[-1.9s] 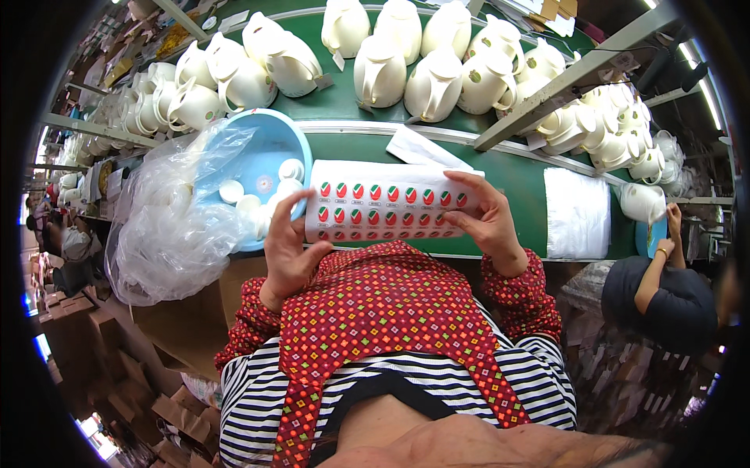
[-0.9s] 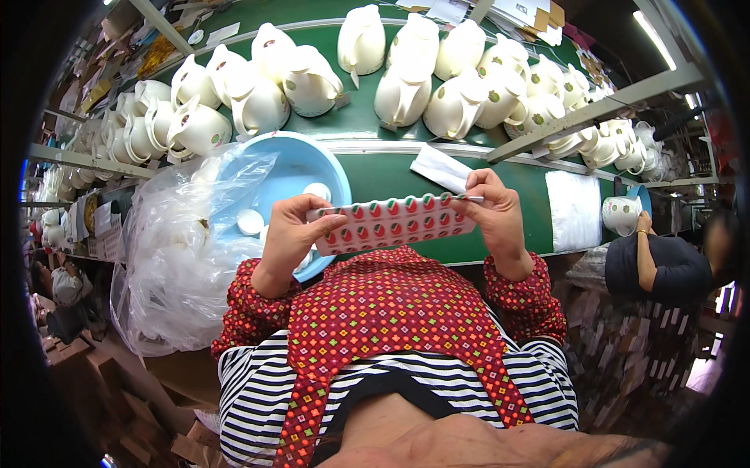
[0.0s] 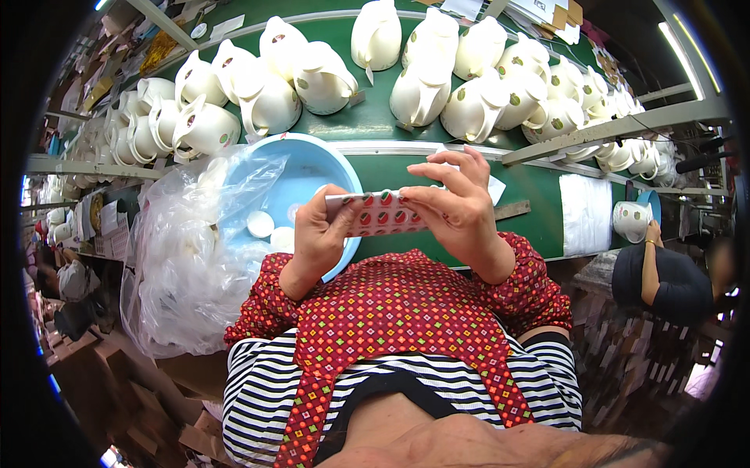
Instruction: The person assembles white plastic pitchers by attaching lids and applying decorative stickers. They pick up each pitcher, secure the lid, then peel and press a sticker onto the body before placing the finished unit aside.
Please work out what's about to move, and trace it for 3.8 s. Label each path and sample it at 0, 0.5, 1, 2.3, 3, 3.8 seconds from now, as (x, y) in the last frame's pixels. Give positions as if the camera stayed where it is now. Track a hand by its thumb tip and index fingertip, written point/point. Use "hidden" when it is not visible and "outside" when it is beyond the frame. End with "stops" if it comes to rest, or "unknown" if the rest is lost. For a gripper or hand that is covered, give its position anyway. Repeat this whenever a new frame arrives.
sheet of red and green stickers: (393, 216) (416, 208) (424, 199) (418, 198) stops
white plastic pitcher: (376, 35) (376, 35) (376, 35) (380, 34) (384, 113) (396, 236)
small red and green sticker: hidden hidden hidden hidden (472, 190) (412, 252)
small red and green sticker: hidden hidden hidden (477, 170) (498, 134) (421, 190)
small red and green sticker: hidden hidden hidden (507, 150) (541, 110) (449, 157)
left hand: (358, 205)/(360, 205) (380, 189)/(389, 191) (382, 174)/(392, 190) (383, 59)/(357, 46) (392, 52)/(399, 49) (413, 156)/(424, 150)
right hand: (412, 208)/(410, 197) (421, 190)/(412, 158) (412, 183)/(417, 141) (469, 213)/(504, 158) (480, 194)/(541, 124) (418, 248)/(439, 178)

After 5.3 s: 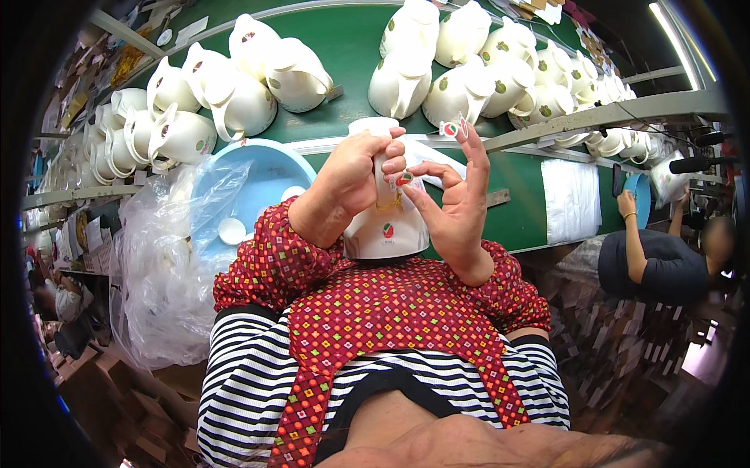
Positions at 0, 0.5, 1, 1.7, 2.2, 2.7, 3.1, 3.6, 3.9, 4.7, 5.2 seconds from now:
white plastic pitcher: (384, 205) (383, 107) (361, 13) (359, 35) stops
white plastic pitcher: (298, 76) (298, 76) (298, 76) (302, 76) (350, 149) (354, 230) (357, 236) (349, 235) (352, 232) (339, 88) (344, 88)
small red and green sticker: (388, 232) (376, 159) hidden hidden hidden hidden hidden hidden hidden hidden hidden
small red and green sticker: (403, 179) (455, 172) (471, 183) (459, 189) (392, 232) (382, 282) (370, 298) (372, 280) (373, 272) hidden hidden
small red and green sticker: (450, 130) (503, 118) (510, 147) (499, 147) (422, 157) (405, 193) hidden hidden hidden hidden (430, 173)
small red and green sticker: hidden (531, 126) (525, 152) (514, 152) (452, 161) (431, 189) (424, 181) (416, 173) (411, 167) hidden hidden
left hand: (389, 139)/(405, 132) (391, 80)/(411, 79) (360, 16)/(370, 36) (305, 81)/(299, 37) (352, 88)/(347, 93) (359, 164)/(376, 159) (362, 170)/(380, 164) (354, 170)/(374, 162) (345, 170)/(366, 161) (355, 97)/(346, 56) (211, 98)/(229, 60)
right hand: (406, 191)/(464, 127) (460, 178)/(526, 123) (481, 187)/(527, 149) (469, 194)/(515, 148) (410, 244)/(454, 153) (394, 283)/(426, 187) (384, 291)/(353, 232) (372, 291)/(334, 277) (358, 263)/(387, 185) (399, 238)/(458, 156) (411, 229)/(457, 161)

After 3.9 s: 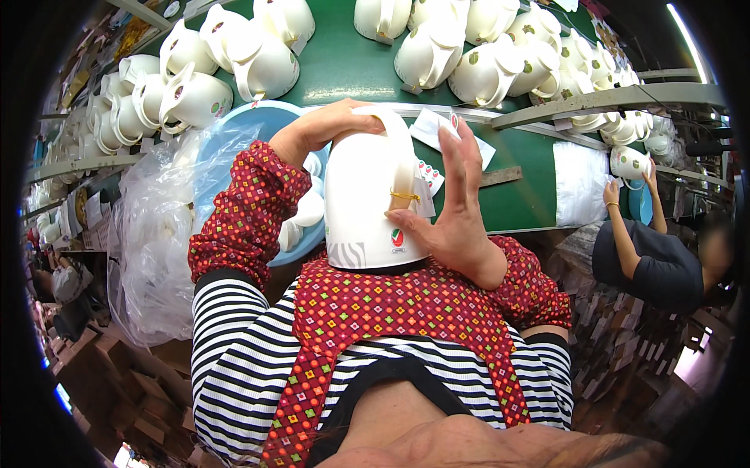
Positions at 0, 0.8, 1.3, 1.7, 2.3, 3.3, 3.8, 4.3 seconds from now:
white plastic pitcher: (375, 197) (364, 53) stops
white plastic pitcher: (265, 66) (265, 66) (265, 66) (278, 68) (348, 174) (361, 195) (321, 124) outside
small red and green sticker: hidden hidden (463, 135) (445, 167) (380, 236) (380, 237) (356, 171) hidden
left hand: (373, 130)/(393, 124) (380, 63)/(373, 22) (226, 61)/(248, 22) (276, 68)/(280, 31) (343, 115)/(360, 103) (354, 136)/(381, 123) (305, 90)/(322, 45) outside
right hand: (391, 223)/(432, 136) (432, 198)/(492, 121) (444, 191)/(489, 126) (446, 191)/(464, 156) (400, 239)/(388, 156) (382, 243)/(402, 165) (401, 235)/(451, 137) (428, 186)/(468, 134)

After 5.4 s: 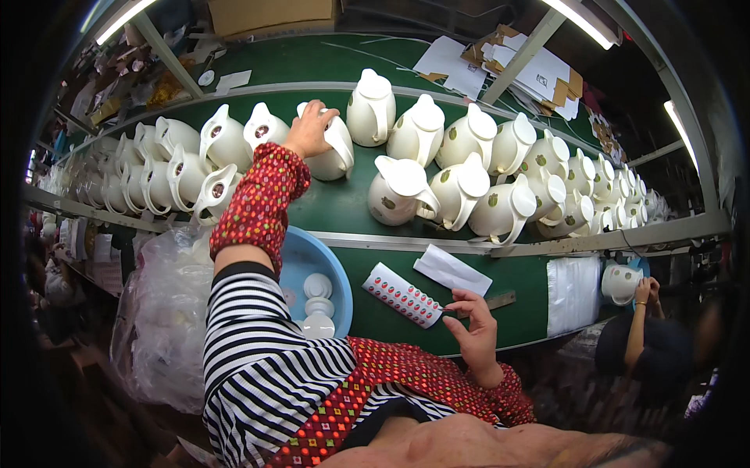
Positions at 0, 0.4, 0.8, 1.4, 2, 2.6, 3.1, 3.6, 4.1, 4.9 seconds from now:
white plastic pitcher: (327, 145) (345, 247) (359, 325) (361, 330) (348, 211) (352, 168) stops
round white lid: hidden hidden hidden hidden hidden (308, 287) (310, 275) (312, 262) (371, 195) (360, 152)
small red and green sticker: (443, 309) (370, 349) (393, 370) (376, 375) hidden hidden hidden hidden hidden hidden
left hand: (329, 142)/(337, 112) (347, 191)/(356, 181) (373, 272)/(384, 271) (369, 280)/(387, 276) (356, 204)/(359, 167) (341, 201)/(344, 162) (325, 343)/(307, 314) (307, 253)/(316, 242) (356, 205)/(343, 187) (368, 185)/(341, 145)
right hand: (445, 322)/(448, 307) (380, 346)/(380, 342) (394, 368)/(395, 364) (374, 385)/(381, 361) (393, 354)/(427, 294) (339, 315)/(322, 297) (313, 290)/(303, 285) (317, 293)/(305, 248) (374, 218)/(349, 172) (375, 165)/(341, 142)

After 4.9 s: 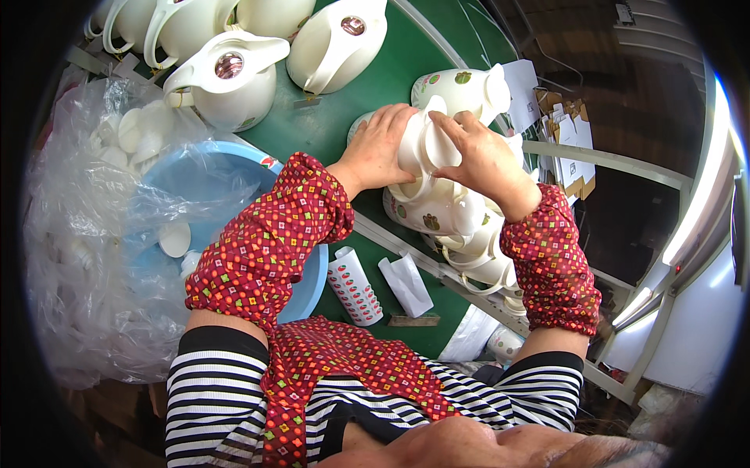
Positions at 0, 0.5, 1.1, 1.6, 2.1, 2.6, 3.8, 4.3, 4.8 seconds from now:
round white lid: (438, 143) (439, 144) (441, 140) (439, 146) (433, 147) (431, 147) (448, 135) (450, 158) (450, 158)
round white lid: hidden hidden hidden hidden hidden hidden hidden (253, 223) (265, 239)
round white lid: hidden hidden hidden hidden hidden hidden (175, 229) (181, 210) (216, 255)
left hand: (409, 174)/(415, 111) (411, 174)/(416, 111) (411, 176)/(418, 114) (412, 176)/(418, 114) (416, 175)/(420, 115) (418, 175)/(420, 115) (388, 189)/(379, 157) (191, 256)/(197, 225) (219, 281)/(219, 237)
right hand: (444, 170)/(433, 117) (437, 163)/(431, 121) (451, 166)/(437, 120) (437, 180)/(431, 126) (414, 155)/(435, 122) (419, 161)/(428, 126) (426, 134)/(462, 127) (254, 257)/(236, 239) (263, 249)/(260, 229)

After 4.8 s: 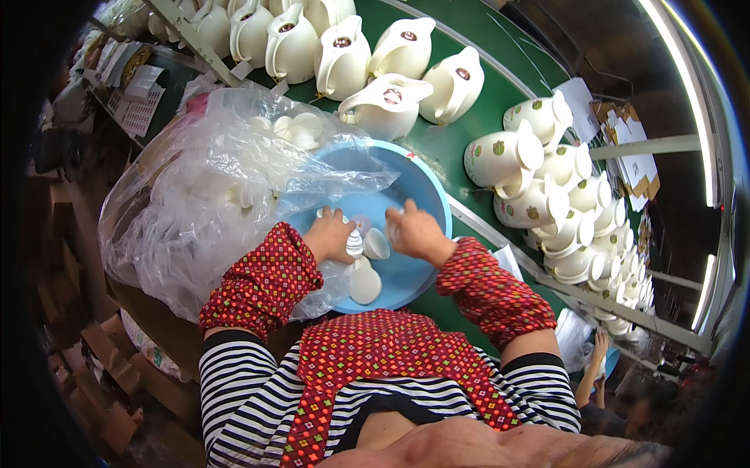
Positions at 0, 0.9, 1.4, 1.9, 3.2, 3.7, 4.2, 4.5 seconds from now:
round white lid: (395, 227) (410, 95) (402, 85) stops
round white lid: (349, 241) hidden hidden hidden (348, 37) (348, 37) (348, 37) hidden
round white lid: hidden hidden (348, 249) (359, 260) (336, 95) (283, 14) (301, 20) hidden
round white lid: hidden (356, 226) (356, 226) (355, 225) (363, 95) outside outside hidden
left hand: (350, 262)/(352, 228) (371, 75)/(393, 82) (358, 54)/(362, 30) (359, 257)/(352, 245) (369, 126)/(353, 83) (316, 13)/(280, 8) (315, 28)/(290, 10) (316, 31)/outside
right hand: (396, 230)/(394, 214) (404, 115)/(401, 71) (455, 84)/(474, 53) (371, 250)/(347, 229) (380, 42)/(390, 17) outside (334, 1)/outside (333, 17)/outside

